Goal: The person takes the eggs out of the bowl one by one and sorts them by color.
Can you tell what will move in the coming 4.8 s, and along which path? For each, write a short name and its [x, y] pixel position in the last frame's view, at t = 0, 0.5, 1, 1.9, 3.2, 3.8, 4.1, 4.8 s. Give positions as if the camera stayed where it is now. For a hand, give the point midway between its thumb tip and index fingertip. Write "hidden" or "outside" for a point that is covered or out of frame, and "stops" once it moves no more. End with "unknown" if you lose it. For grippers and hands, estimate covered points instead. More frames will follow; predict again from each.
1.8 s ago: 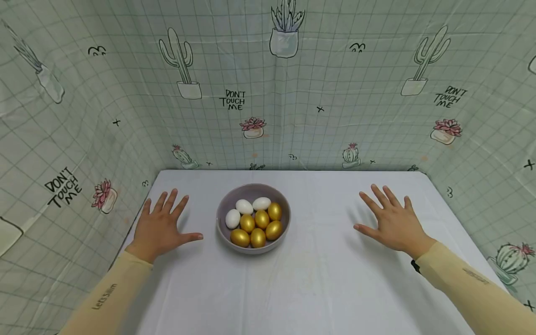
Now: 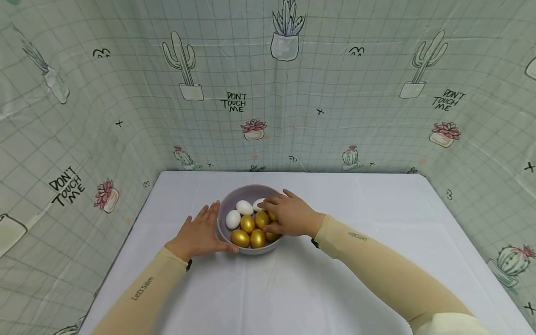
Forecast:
golden egg: [247, 223] [247, 223] [245, 224] [245, 224] [309, 184] [302, 192] stops
right hand: [264, 217] [248, 225] [246, 224] [247, 224] [307, 186] [301, 192] stops

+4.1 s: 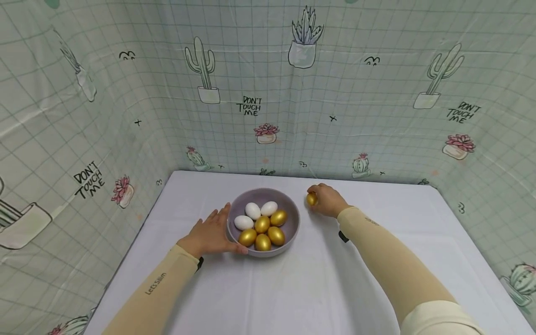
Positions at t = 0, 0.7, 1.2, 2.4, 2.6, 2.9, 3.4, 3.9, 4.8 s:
golden egg: [312, 199] [312, 199] [310, 200] [298, 199] stops
right hand: [311, 199] [310, 200] [313, 197] [295, 189] [281, 197] [267, 212] [261, 220] stops

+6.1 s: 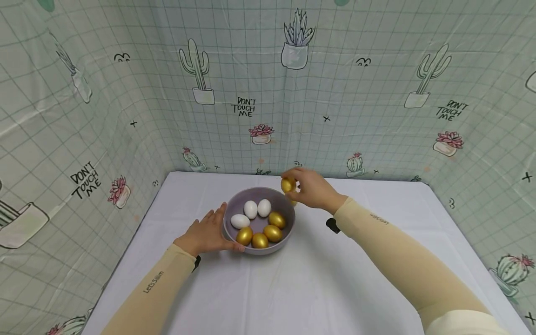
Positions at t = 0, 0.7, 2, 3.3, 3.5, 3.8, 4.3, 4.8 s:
golden egg: [287, 185] [315, 188] [309, 195] [306, 197] stops
right hand: [286, 186] [313, 188] [308, 195] [307, 194] [309, 194] [316, 192] [322, 185] [314, 181]

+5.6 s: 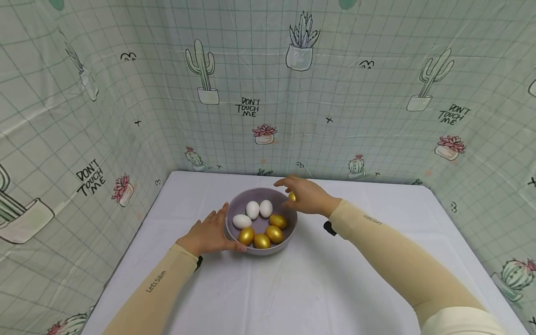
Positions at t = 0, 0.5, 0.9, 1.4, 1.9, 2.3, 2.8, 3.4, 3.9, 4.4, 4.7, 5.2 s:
right hand: [281, 195] [262, 215] [251, 226] [247, 234] [246, 237] [245, 237] [244, 237] [244, 236] [245, 236] [245, 236] [245, 235] [247, 232]

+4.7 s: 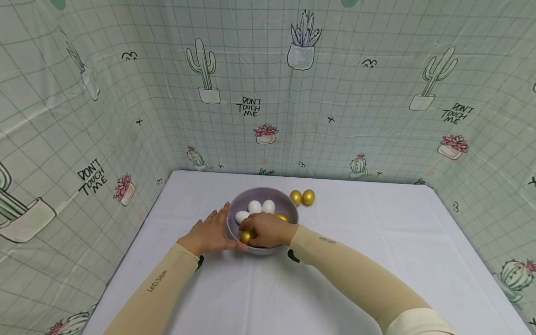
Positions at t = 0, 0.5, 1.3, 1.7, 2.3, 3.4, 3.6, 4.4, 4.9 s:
golden egg: [246, 236] [249, 232] [259, 219] [271, 209] [306, 188] [325, 197] [325, 197] stops
right hand: [246, 235] [248, 232] [259, 218] [272, 208] [306, 189] [324, 196] stops

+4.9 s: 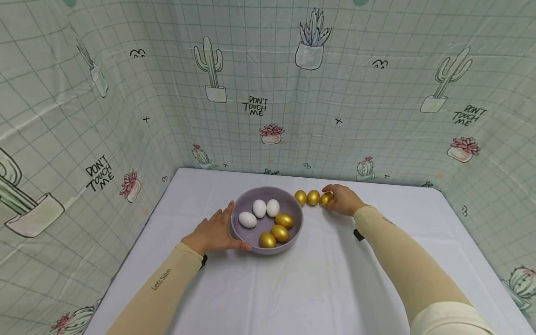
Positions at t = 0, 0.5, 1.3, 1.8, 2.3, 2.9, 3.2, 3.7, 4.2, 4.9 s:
golden egg: [267, 241] [267, 241] [267, 241] [267, 241] [267, 241] [267, 241] [266, 239] [264, 239] [263, 238] [260, 229]
right hand: [326, 197] [330, 195] [314, 186] [283, 204] [271, 222] [266, 235] [266, 237] [265, 237] [262, 237] [261, 229]

